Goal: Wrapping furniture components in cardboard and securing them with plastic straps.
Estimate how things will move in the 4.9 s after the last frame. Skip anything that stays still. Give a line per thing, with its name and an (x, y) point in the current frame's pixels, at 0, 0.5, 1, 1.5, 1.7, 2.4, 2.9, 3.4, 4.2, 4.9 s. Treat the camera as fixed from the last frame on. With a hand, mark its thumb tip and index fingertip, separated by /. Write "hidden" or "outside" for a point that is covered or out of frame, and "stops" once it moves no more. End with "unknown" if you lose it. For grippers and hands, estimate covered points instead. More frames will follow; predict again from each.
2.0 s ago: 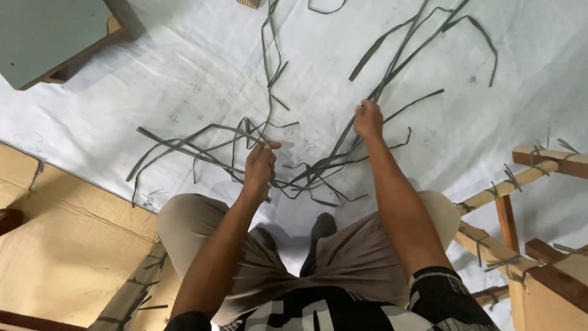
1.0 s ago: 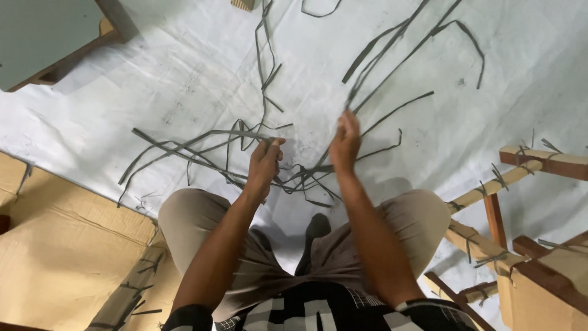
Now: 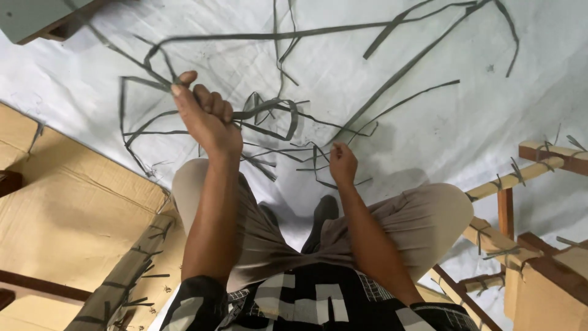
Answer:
bundle of dark plastic straps: (216, 106) (211, 112) (206, 119) (350, 190) (376, 240) outside (331, 126) (327, 144) outside outside
left hand: (169, 88)/(187, 76) (170, 91)/(190, 79) (182, 108)/(207, 93) (400, 271)/(375, 243) outside outside (291, 281)/(283, 264) (295, 272)/(281, 260) outside unknown
right hand: (332, 150)/(332, 144) (309, 142)/(312, 139) (295, 167)/(298, 165) (415, 197)/(398, 221) outside unknown

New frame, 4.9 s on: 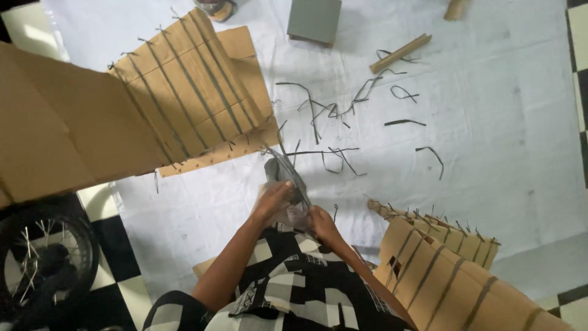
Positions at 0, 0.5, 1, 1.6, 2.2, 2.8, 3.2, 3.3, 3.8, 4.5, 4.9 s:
bundle of dark plastic straps: (292, 179) (274, 139) (168, 13) (216, 108) (200, 106) (193, 102) stops
long dark plastic strap: hidden hidden hidden hidden hidden (188, 127) (179, 181) (178, 187) (181, 176) (96, 135) outside
left hand: (291, 181)/(287, 182) (221, 175)/(230, 176) (145, 143)/(157, 143) (159, 156)/(170, 160) (164, 158)/(173, 159) (156, 138)/(165, 142) (137, 159)/(146, 160) (135, 164)/(137, 162) (148, 180)/(151, 186) (95, 205)/(101, 202) outside
right hand: (311, 207)/(306, 215) (243, 111)/(235, 116) outside (159, 99)/(163, 91) (158, 95)/(164, 89) (147, 137)/(152, 133) (189, 193)/(196, 191) (192, 198)/(198, 196) (200, 178)/(195, 173) (163, 165)/(165, 167) (68, 153)/(60, 149)

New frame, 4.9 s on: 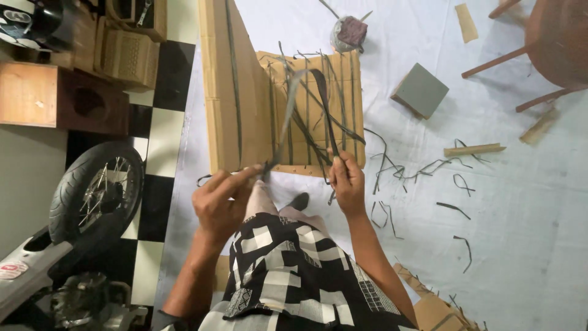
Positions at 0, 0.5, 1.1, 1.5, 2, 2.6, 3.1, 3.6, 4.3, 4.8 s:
long dark plastic strap: (306, 72) outside (252, 58) (248, 80) (252, 119) (250, 131) stops
left hand: (248, 173)/(256, 169) outside (202, 63)/(208, 63) (216, 125)/(223, 125) (230, 175)/(234, 175) (248, 190)/(245, 192) (252, 190)/(248, 193) (251, 193)/(250, 192) (237, 190)/(240, 195) (233, 179)/(242, 177)
right hand: (338, 159)/(328, 152) (274, 50)/(266, 45) (270, 93)/(268, 92) (262, 137)/(256, 132) (261, 175)/(257, 177) (257, 204)/(258, 205) (261, 218)/(260, 216) (241, 188)/(243, 184) (246, 189)/(241, 187) (248, 187)/(249, 184)

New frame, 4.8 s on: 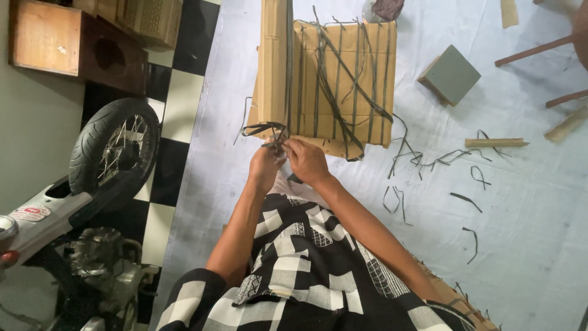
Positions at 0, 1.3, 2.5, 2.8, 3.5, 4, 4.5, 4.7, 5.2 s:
left hand: (269, 140)/(278, 140) (274, 147)/(273, 143) (263, 143)/(260, 147) (256, 141)/(255, 145) (282, 144)/(277, 134) (278, 142)/(286, 134) (273, 136)/(276, 136) (272, 136)/(276, 132) (287, 137)/(287, 138)
right hand: (286, 149)/(287, 146) (279, 148)/(281, 144) (302, 134)/(302, 135) (307, 117)/(310, 121) (295, 123)/(293, 124) (292, 133)/(295, 137) (297, 123)/(301, 125) (297, 121)/(301, 126) (294, 141)/(292, 141)

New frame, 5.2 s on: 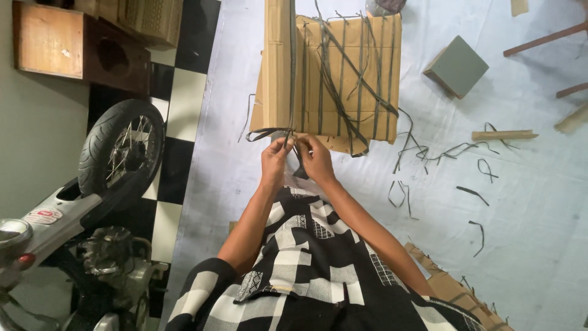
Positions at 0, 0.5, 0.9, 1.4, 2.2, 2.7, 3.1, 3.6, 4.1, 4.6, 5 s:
long dark plastic strap: (293, 94) (293, 94) (293, 93) (293, 91) (293, 93) (293, 91) (291, 92) (290, 90) (290, 84) (287, 78) (288, 77)
left hand: (293, 139)/(293, 141) (293, 149)/(289, 142) (290, 152)/(289, 150) (285, 138)/(285, 138) (292, 144)/(284, 134) (290, 139)/(286, 138) (286, 134)/(287, 136) (290, 139)/(286, 140) (299, 134)/(296, 137) (284, 136)/(284, 137) (287, 138)/(281, 134)
right hand: (299, 143)/(298, 143) (297, 147)/(291, 140) (297, 141)/(289, 137) (291, 138)/(291, 136) (290, 140)/(290, 136) (296, 140)/(297, 139) (302, 133)/(306, 137) (300, 151)/(301, 151) (308, 159)/(307, 155) (322, 173)/(318, 170) (325, 172)/(322, 169)

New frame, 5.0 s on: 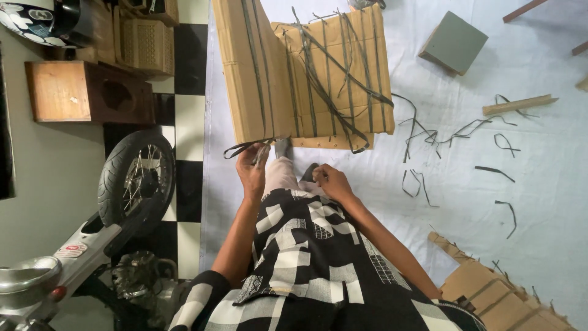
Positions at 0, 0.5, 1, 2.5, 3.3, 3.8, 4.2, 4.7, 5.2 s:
long dark plastic strap: (268, 88) (259, 65) stops
long dark plastic strap: (347, 74) (347, 74) (347, 74) (342, 77) (349, 99) (343, 114) (333, 76) (234, 25) outside
left hand: (268, 149)/(262, 146) (303, 163)/(286, 142) (307, 158)/(303, 157) (302, 168)/(304, 167) (305, 144)/(308, 142) (324, 122)/(329, 118) (312, 92)/(323, 89) (136, 10)/(136, 8) outside
right hand: (317, 176)/(314, 173) (321, 174)/(319, 174) (331, 159)/(330, 160) (352, 94)/(353, 94) (339, 99)/(342, 97) (346, 98)/(345, 100) (345, 41)/(345, 40) outside outside

